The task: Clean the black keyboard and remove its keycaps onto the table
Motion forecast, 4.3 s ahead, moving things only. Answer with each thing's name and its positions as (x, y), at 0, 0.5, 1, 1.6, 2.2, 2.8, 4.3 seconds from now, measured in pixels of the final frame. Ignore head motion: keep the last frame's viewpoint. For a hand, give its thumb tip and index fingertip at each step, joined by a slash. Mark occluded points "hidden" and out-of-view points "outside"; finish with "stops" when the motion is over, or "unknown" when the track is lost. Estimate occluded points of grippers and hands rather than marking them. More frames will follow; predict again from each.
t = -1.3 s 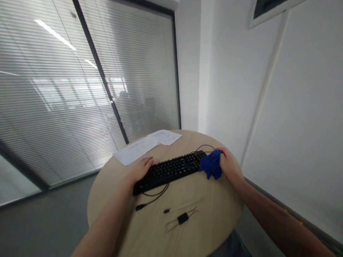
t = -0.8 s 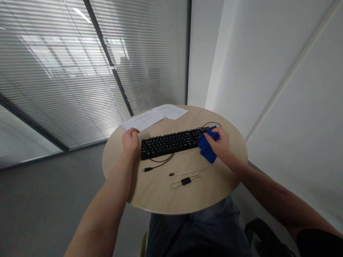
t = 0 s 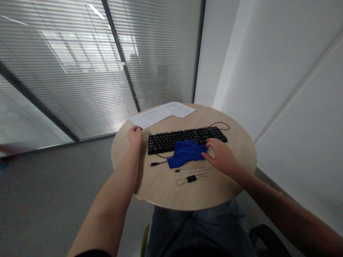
blue cloth: (186, 153) (181, 158) (184, 159) stops
wire keycap puller with black handle: (191, 178) (191, 178) (192, 179) (193, 180) (203, 160) (194, 126) (173, 118)
left hand: (139, 130)/(142, 130) (139, 130)/(142, 130) (140, 130)/(143, 130) (139, 130)/(143, 131) (148, 133)/(151, 134) (161, 135)/(164, 135) (158, 131)/(157, 135)
right hand: (203, 153)/(203, 147) (195, 162)/(189, 158) (198, 184)/(194, 182) (196, 181)/(196, 181) (205, 168)/(201, 166) (192, 131)/(192, 130) (167, 116)/(169, 122)

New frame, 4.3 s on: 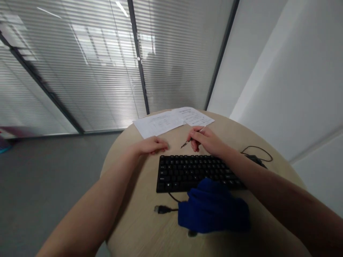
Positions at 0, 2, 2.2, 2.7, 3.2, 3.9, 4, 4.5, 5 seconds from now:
wire keycap puller with black handle: (195, 135) (174, 145) (172, 148) (171, 149) (172, 149) (170, 151) (171, 151) (172, 151) (179, 138)
black keycap: hidden (163, 160) (163, 160) (163, 160) (163, 160) (163, 160) (163, 160) (164, 159) (169, 145)
left hand: (169, 145)/(167, 150) (161, 161)/(161, 161) stops
right hand: (188, 133)/(189, 140) (165, 147)/(168, 150) (164, 150)/(167, 152) (162, 152)/(166, 155) (162, 152)/(166, 153) (161, 156)/(165, 156) (161, 156)/(165, 156) (164, 155)/(166, 155) (170, 138)/(172, 142)

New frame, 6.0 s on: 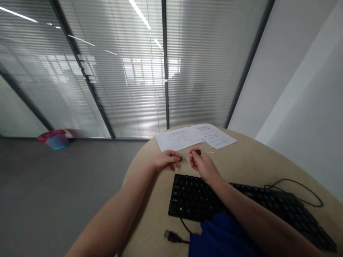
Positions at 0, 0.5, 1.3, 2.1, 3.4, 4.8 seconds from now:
wire keycap puller with black handle: (197, 152) (209, 148) (211, 148) (214, 148) (199, 157) (197, 166)
black keycap: (181, 158) (182, 161) (184, 149) stops
left hand: (181, 161)/(180, 159) (182, 162)/(183, 162) (185, 152)/(188, 149) (188, 153)/(188, 150) (184, 165)/(180, 169) (181, 179)/(179, 176)
right hand: (191, 151)/(191, 153) (204, 145)/(203, 148) (207, 146)/(206, 147) (209, 146)/(208, 147) (189, 157)/(193, 162) (191, 167)/(193, 171)

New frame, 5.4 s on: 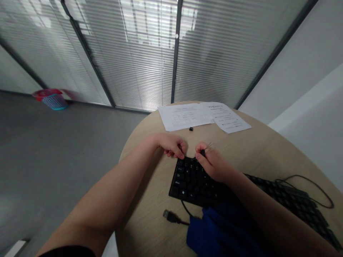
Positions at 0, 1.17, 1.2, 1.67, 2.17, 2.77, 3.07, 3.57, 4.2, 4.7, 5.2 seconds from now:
wire keycap puller with black handle: (203, 153) (202, 155) (202, 155) (203, 157) (202, 153) (215, 150) (213, 150) (212, 147) (216, 147) (223, 143) (235, 135)
black keycap: (193, 160) (193, 160) (193, 160) (193, 160) (192, 160) (197, 152) (195, 150) (193, 147) (189, 139) (186, 143) (186, 141)
left hand: (183, 161)/(180, 157) (184, 161)/(181, 157) (184, 161)/(181, 157) (184, 161)/(180, 157) (184, 162)/(182, 158) (184, 162)/(181, 157) (187, 154)/(193, 151) (192, 153)/(196, 151) (189, 145)/(191, 141) (182, 146)/(190, 142) (186, 145)/(190, 143)
right hand: (195, 155)/(197, 157) (195, 159)/(195, 158) (195, 159)/(195, 158) (196, 160)/(196, 159) (195, 157)/(196, 157) (202, 153)/(203, 155) (204, 150)/(205, 152) (203, 149)/(202, 151) (208, 146)/(206, 148) (215, 141)/(213, 142) (228, 131)/(227, 133)

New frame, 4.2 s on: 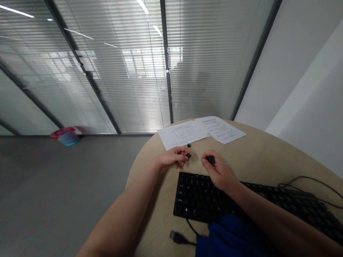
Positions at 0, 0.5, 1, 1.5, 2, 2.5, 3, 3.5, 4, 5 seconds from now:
wire keycap puller with black handle: (211, 160) (216, 155) (226, 146) (231, 144) (228, 144) (228, 143) (221, 145) (207, 162) (205, 164) (205, 167)
black keycap: (188, 156) (187, 160) (187, 157) (195, 147) stops
left hand: (188, 161)/(191, 157) (184, 163)/(191, 158) (187, 161)/(191, 159) (193, 148)/(197, 144) (191, 145)/(194, 143) (190, 144)/(194, 140) (195, 160)/(191, 164) (198, 162)/(193, 168) (199, 164)/(196, 169) (198, 164)/(195, 170)
right hand: (203, 160)/(202, 162) (209, 154)/(208, 156) (219, 144)/(220, 145) (225, 140)/(225, 142) (222, 140)/(222, 142) (222, 141)/(221, 142) (214, 143)/(214, 144) (200, 166)/(202, 168) (198, 169)/(200, 171) (199, 171)/(200, 173)

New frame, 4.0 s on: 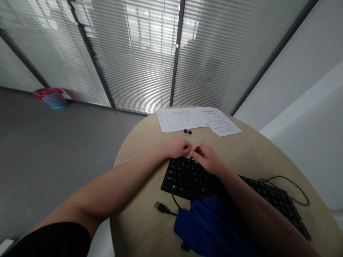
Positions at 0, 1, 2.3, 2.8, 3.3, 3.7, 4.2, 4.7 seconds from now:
wire keycap puller with black handle: (198, 150) (197, 152) (208, 144) (209, 144) hidden hidden hidden hidden
black keycap: hidden hidden (192, 146) (188, 138) (191, 142) (193, 141) (198, 136) (196, 132)
left hand: (191, 150)/(187, 154) (190, 150)/(186, 154) (193, 150)/(192, 150) (190, 142)/(190, 140) (191, 146)/(195, 146) (190, 136)/(191, 139) (182, 146)/(182, 149) (179, 147)/(182, 150)
right hand: (190, 153)/(192, 156) (190, 155)/(191, 157) (202, 144)/(200, 146) (212, 140)/(203, 145) (194, 145)/(191, 137) (194, 145)/(194, 141) (198, 139)/(199, 136) (196, 135)/(196, 133)

